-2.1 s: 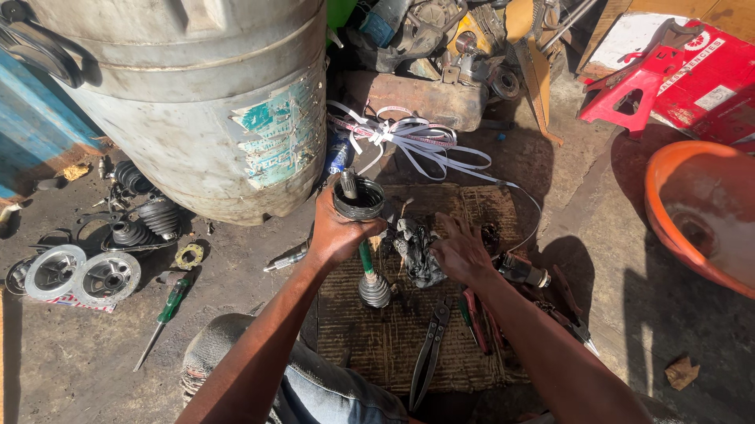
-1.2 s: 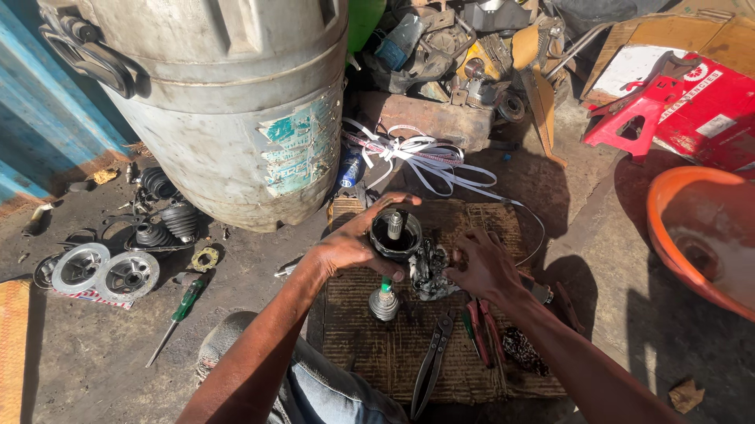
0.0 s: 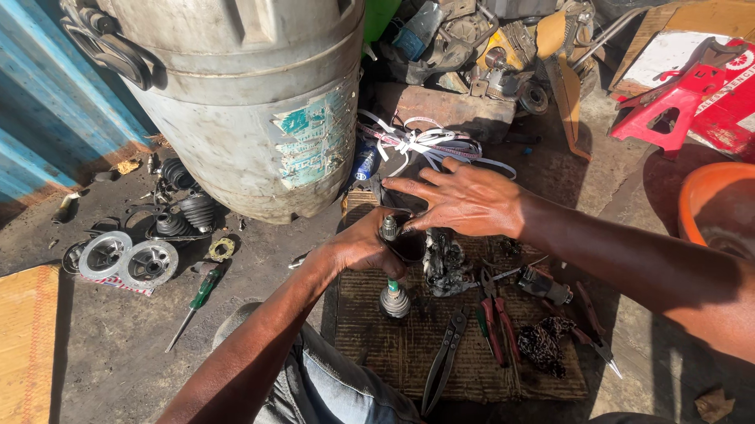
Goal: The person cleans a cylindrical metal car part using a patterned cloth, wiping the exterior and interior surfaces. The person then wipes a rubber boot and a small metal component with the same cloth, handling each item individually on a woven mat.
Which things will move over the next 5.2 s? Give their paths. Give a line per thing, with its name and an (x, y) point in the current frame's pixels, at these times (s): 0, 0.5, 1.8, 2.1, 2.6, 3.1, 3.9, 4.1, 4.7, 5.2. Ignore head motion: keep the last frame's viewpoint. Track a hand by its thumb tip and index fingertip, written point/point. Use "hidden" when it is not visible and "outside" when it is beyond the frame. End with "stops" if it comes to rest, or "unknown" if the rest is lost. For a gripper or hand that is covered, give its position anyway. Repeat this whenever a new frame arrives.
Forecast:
green drive axle with black rubber boots: (394, 269) (410, 269) (406, 268) (408, 270) (407, 271) (404, 266) (406, 266) (411, 259) (355, 239) (372, 259)
leopard-print cloth: (544, 345) (544, 345) (544, 345) (544, 345) (544, 345) (544, 345) (544, 345) (544, 345) (544, 345) (589, 357)
left hand: (398, 277)/(413, 246) (419, 274)/(427, 253) (415, 267)/(422, 227) (406, 281)/(424, 242) (410, 284)/(425, 244) (416, 269)/(425, 228) (425, 257)/(424, 224) (426, 247)/(425, 214) (380, 230)/(365, 229) (357, 214)/(357, 219)
right hand: (434, 219)/(401, 231) (462, 236)/(424, 234) (483, 282)/(465, 251) (475, 282)/(457, 268) (481, 262)/(472, 223) (438, 283)/(420, 230) (460, 289)/(473, 272) (460, 275)/(464, 272) (528, 312)/(550, 282) (546, 319)/(561, 295)

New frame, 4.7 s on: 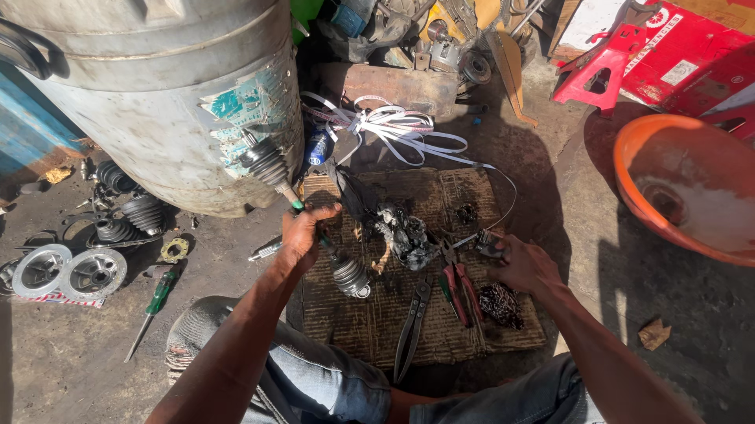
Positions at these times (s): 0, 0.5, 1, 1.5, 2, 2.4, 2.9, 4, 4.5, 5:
green drive axle with black rubber boots: (307, 220) (325, 236) (312, 250) (313, 288) stops
leopard-print cloth: (500, 304) (520, 295) (522, 281) (512, 268) (465, 229) (492, 231) (551, 231) (522, 197) (479, 214) (472, 206)
left hand: (334, 210)/(320, 211) (307, 195)/(309, 202) (321, 254)/(322, 250) (333, 297)/(330, 258) (435, 249)/(423, 198) (457, 275)/(432, 201) (456, 231)/(479, 227) (404, 171)/(419, 176) (417, 203)/(438, 199) (399, 186)/(424, 180)
right hand: (484, 273)/(502, 244) (501, 279)/(513, 255) (525, 251)/(522, 225) (491, 241)/(499, 224) (433, 242)/(441, 207) (455, 221)/(486, 190) (506, 209)/(520, 188) (502, 189)/(524, 155) (444, 253)/(434, 225) (429, 270)/(417, 230)

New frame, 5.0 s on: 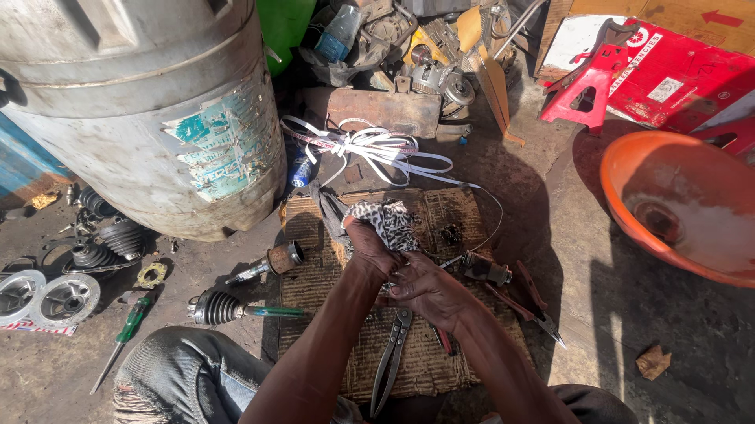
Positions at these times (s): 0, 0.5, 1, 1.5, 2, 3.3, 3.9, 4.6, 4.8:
green drive axle with black rubber boots: (281, 312) (281, 312) (281, 312) (281, 312) (281, 312) (313, 276) (323, 269) (306, 258) (307, 260)
leopard-print cloth: (385, 226) (387, 251) (397, 224) (427, 245) (424, 223) (404, 305) (388, 257) (365, 289) (368, 284)
left hand: (367, 204)/(393, 197) (379, 217)/(406, 229) (400, 216)/(419, 225) (430, 238)/(449, 243) (410, 195)/(459, 223) (353, 281)/(344, 286) (361, 266)/(352, 276) (343, 260)/(343, 257) (342, 264)/(343, 253)
right hand: (392, 291)/(386, 249) (413, 275)/(401, 252) (429, 228)/(417, 216) (440, 221)/(433, 212) (449, 215)/(441, 227) (373, 266)/(380, 273) (366, 226)/(369, 231) (351, 245)/(369, 238) (371, 222)/(397, 241)

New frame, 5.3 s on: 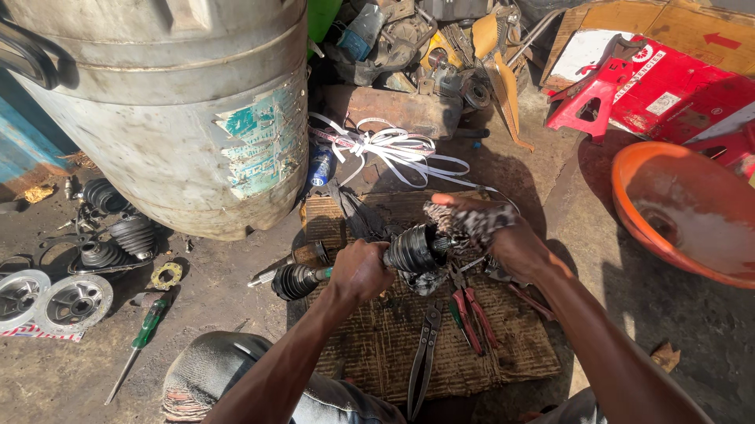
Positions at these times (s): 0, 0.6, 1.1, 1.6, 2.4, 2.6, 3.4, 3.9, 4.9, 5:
green drive axle with black rubber boots: (355, 266) (345, 264) (350, 258) (352, 265) (344, 271) (338, 264) (349, 278) (347, 260) (341, 254) (338, 253)
leopard-print cloth: (471, 220) (421, 304) (475, 222) (433, 263) (409, 223) (410, 256) (417, 256) (430, 271) (419, 284) (421, 278)
left hand: (379, 273)/(387, 256) (374, 256)/(375, 240) (375, 261)/(376, 243) (376, 268)/(373, 261) (371, 261)/(366, 257) (364, 264)/(359, 254) (372, 284)/(372, 270) (382, 265)/(383, 250) (380, 259)/(377, 240) (375, 253)/(374, 238)
right hand: (478, 212)/(461, 204) (429, 276)/(434, 265) (493, 222)/(464, 220) (463, 257)/(433, 252) (416, 237)/(420, 224) (422, 264)/(416, 267) (434, 256)/(425, 249) (444, 246)/(457, 236) (441, 261)/(454, 256) (445, 256)/(456, 251)

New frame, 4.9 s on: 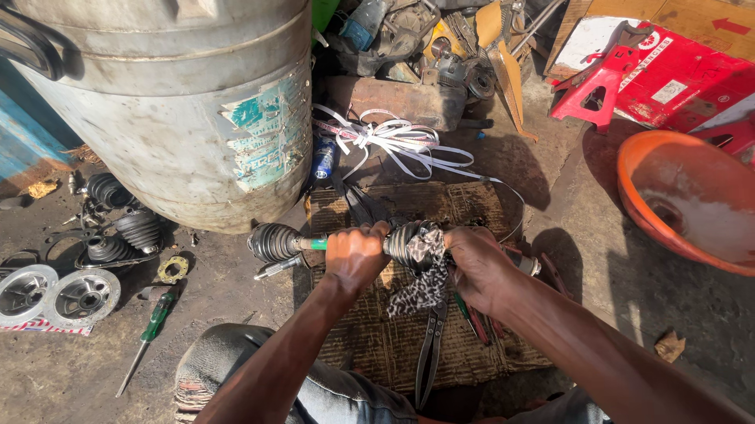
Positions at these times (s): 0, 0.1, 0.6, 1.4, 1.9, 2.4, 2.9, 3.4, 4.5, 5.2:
green drive axle with black rubber boots: (347, 244) (343, 242) (336, 242) (345, 253) (347, 255) (338, 249) (353, 251) (358, 266) (356, 263) (353, 256)
leopard-print cloth: (423, 273) (426, 267) (500, 216) (403, 230) (438, 248) (485, 171) (465, 215) (446, 244) (423, 248) (430, 240)
left hand: (383, 249)/(380, 230) (379, 243)/(377, 229) (371, 237)/(368, 214) (379, 255)/(380, 243) (376, 257)/(378, 248) (373, 241)/(374, 224) (380, 256)/(383, 245) (384, 275)/(388, 273) (382, 265)/(391, 260) (406, 267)/(382, 236)
right hand: (445, 251)/(458, 245) (449, 245)/(460, 240) (517, 226)/(506, 209) (456, 278)/(422, 220) (459, 284)/(453, 254) (479, 186)/(480, 195) (471, 227)/(474, 214) (451, 248)/(453, 239) (427, 230)/(415, 188) (431, 216)/(426, 204)

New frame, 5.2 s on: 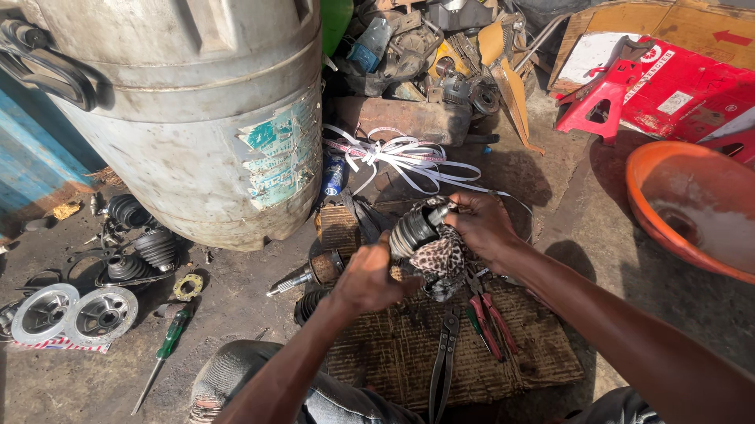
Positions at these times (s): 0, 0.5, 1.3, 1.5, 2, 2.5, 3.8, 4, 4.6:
green drive axle with black rubber boots: (363, 269) (369, 290) (375, 276) (366, 268) (367, 263) (336, 212) (308, 274) (302, 268) (290, 268)
leopard-print cloth: (440, 253) (455, 253) (427, 247) (494, 207) (398, 216) (493, 227) (372, 246) (393, 262) (359, 264)
left hand: (415, 280)/(392, 249) (396, 301)/(411, 277) (412, 277)/(405, 274) (405, 267)/(399, 267) (400, 247)/(393, 238) (339, 174)/(336, 178) (335, 242)/(329, 249) (344, 246)/(332, 256) (318, 243)/(321, 242)
right hand: (441, 229)/(435, 217) (451, 237)/(441, 212) (460, 225)/(462, 216) (509, 212)/(499, 185) (440, 230)/(411, 203) (518, 223)/(505, 198) (389, 269)/(376, 234) (396, 251)/(400, 248) (364, 297)/(359, 274)

